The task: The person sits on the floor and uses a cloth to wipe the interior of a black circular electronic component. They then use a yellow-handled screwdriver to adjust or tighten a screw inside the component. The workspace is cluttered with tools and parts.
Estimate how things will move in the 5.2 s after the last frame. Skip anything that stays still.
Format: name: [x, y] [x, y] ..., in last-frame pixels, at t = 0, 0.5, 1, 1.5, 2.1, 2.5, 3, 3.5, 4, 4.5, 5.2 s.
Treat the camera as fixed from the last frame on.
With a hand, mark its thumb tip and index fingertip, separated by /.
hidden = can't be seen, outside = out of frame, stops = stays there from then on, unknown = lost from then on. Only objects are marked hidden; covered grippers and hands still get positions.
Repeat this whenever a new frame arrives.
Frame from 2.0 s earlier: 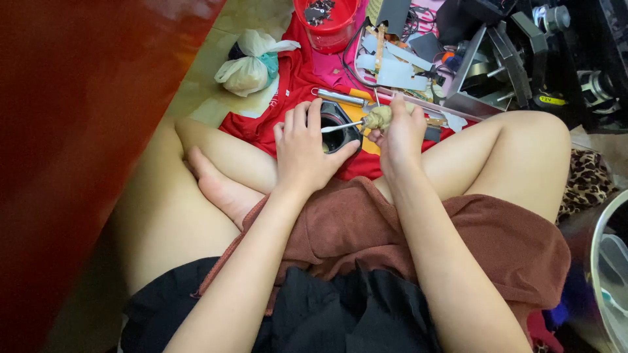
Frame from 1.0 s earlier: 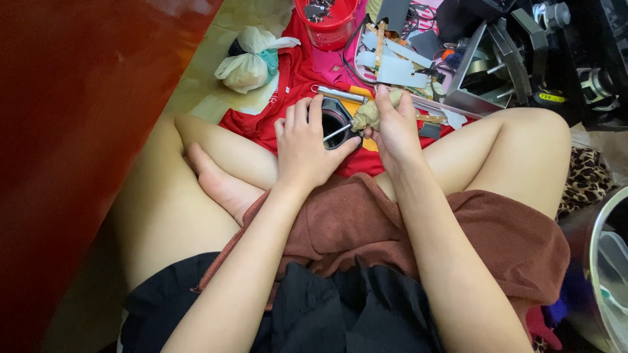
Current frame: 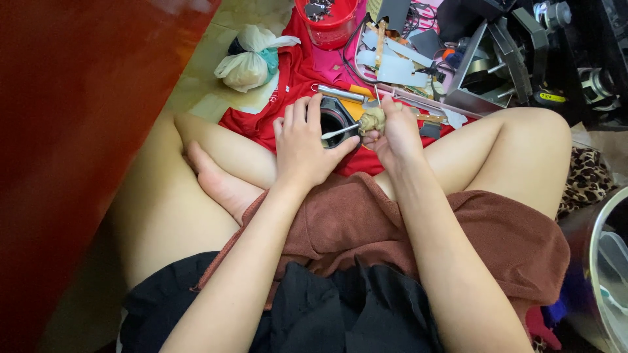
right hand: [391, 92]/[387, 105] [391, 83]/[389, 91] [382, 82]/[380, 94] stops

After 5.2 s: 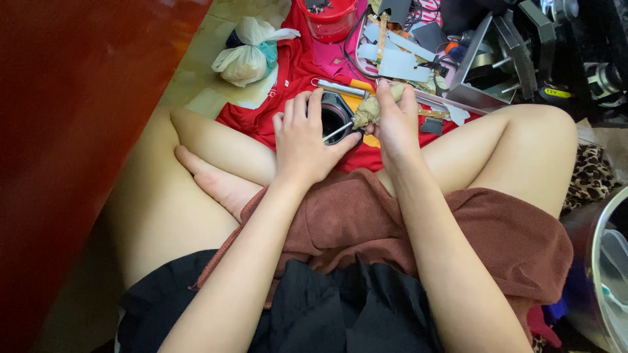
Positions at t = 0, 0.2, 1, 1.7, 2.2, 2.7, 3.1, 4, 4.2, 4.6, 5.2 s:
screwdriver with beige wrapped handle: [365, 113] [365, 113] [366, 113] [363, 113] [364, 114] [364, 113] [363, 113] [381, 107] [364, 109] [365, 110] [366, 104]
right hand: [385, 78]/[383, 91] [385, 78]/[384, 90] [385, 76]/[384, 89] [379, 76]/[378, 88] [380, 77]/[379, 88] [380, 73]/[381, 88] [382, 74]/[383, 89] [416, 78]/[414, 90] [385, 78]/[386, 91] [384, 77]/[385, 93] [388, 78]/[391, 86]

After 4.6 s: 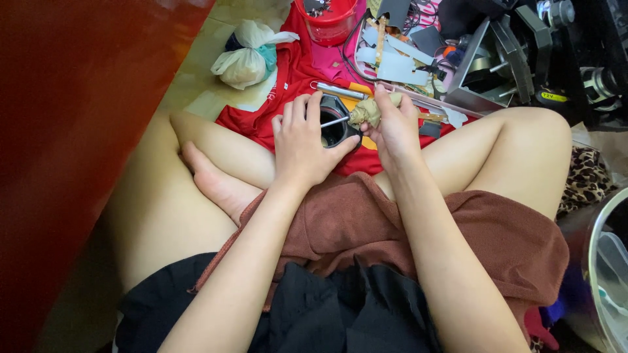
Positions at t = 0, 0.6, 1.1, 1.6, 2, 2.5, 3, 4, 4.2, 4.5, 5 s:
right hand: [382, 79]/[384, 96] [386, 81]/[389, 88] [382, 77]/[379, 87] [384, 81]/[381, 92] [384, 78]/[381, 91] [379, 83]/[379, 93] [378, 79]/[381, 91] [367, 85]/[371, 91] stops

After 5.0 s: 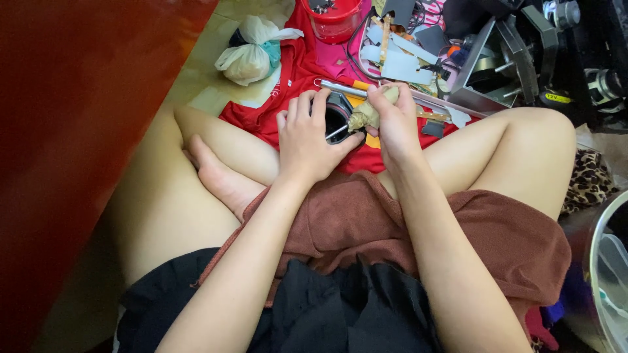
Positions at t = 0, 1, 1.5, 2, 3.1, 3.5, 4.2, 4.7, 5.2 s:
screwdriver with beige wrapped handle: [363, 115] [367, 117] [370, 116] [370, 115] [391, 109] [375, 115] [408, 104] [400, 97] [377, 108]
left hand: [360, 138]/[329, 91] [360, 136]/[329, 91] [362, 136]/[329, 90] [362, 134]/[331, 91] [361, 135]/[331, 91] [360, 135]/[330, 90] [363, 132]/[340, 90] [351, 158]/[338, 87] [363, 128]/[324, 84]
right hand: [371, 82]/[377, 88] [381, 88]/[387, 91] [382, 88]/[387, 94] [384, 86]/[390, 92] [412, 79]/[414, 90] [387, 88]/[387, 101] [443, 79]/[440, 89] [421, 71]/[425, 86] [391, 84]/[391, 98]

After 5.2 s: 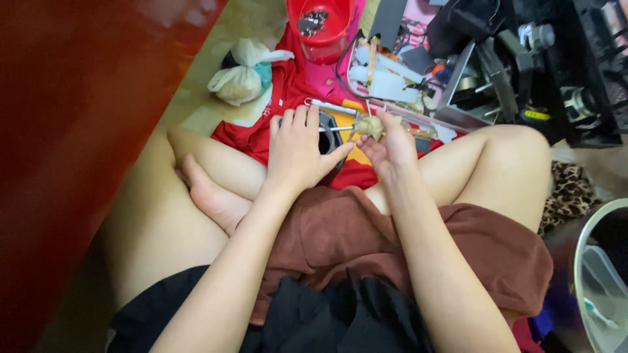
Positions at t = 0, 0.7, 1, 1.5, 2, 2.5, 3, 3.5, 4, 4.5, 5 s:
screwdriver with beige wrapped handle: [366, 126] [360, 119] [369, 119] [365, 125] [367, 126] [374, 121] [373, 125] [392, 121] [353, 99] [364, 115] [327, 90]
left hand: [352, 147]/[315, 105] [352, 136]/[322, 100] [350, 150]/[329, 109] [343, 160]/[326, 119] [339, 161]/[318, 114] [338, 159]/[309, 116] [338, 160]/[308, 116] [336, 159]/[308, 116] [337, 160]/[305, 116] [342, 162]/[274, 121] [340, 159]/[274, 122]
right hand: [379, 105]/[379, 117] [374, 103]/[377, 110] [386, 104]/[390, 113] [383, 110]/[379, 117] [385, 113]/[373, 122] [398, 108]/[395, 112] [392, 113]/[380, 120] [408, 108]/[422, 112] [370, 66]/[371, 78] [387, 89]/[375, 106] [315, 67]/[328, 68]

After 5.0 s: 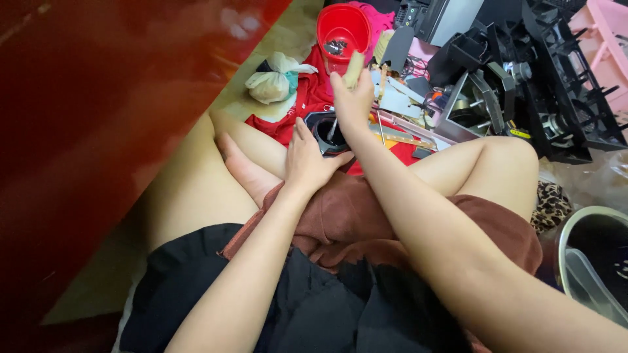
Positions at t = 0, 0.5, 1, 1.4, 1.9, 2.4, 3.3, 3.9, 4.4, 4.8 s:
screwdriver with beige wrapped handle: [344, 96] [339, 99] [346, 95] [348, 98] [350, 100] [350, 101] [351, 101] [355, 103] [350, 103] [348, 103]
left hand: [351, 155]/[295, 119] [351, 157]/[300, 119] [354, 157]/[301, 120] [353, 158]/[303, 119] [354, 158]/[304, 120] [354, 160]/[305, 120] stops
right hand: [337, 75]/[347, 78] [334, 70]/[334, 90] [349, 66]/[343, 85] [356, 68]/[347, 87] [356, 68]/[348, 89] [351, 70]/[345, 90] [349, 69]/[345, 93] [354, 68]/[347, 94] [354, 70]/[347, 94] [359, 71]/[343, 94]

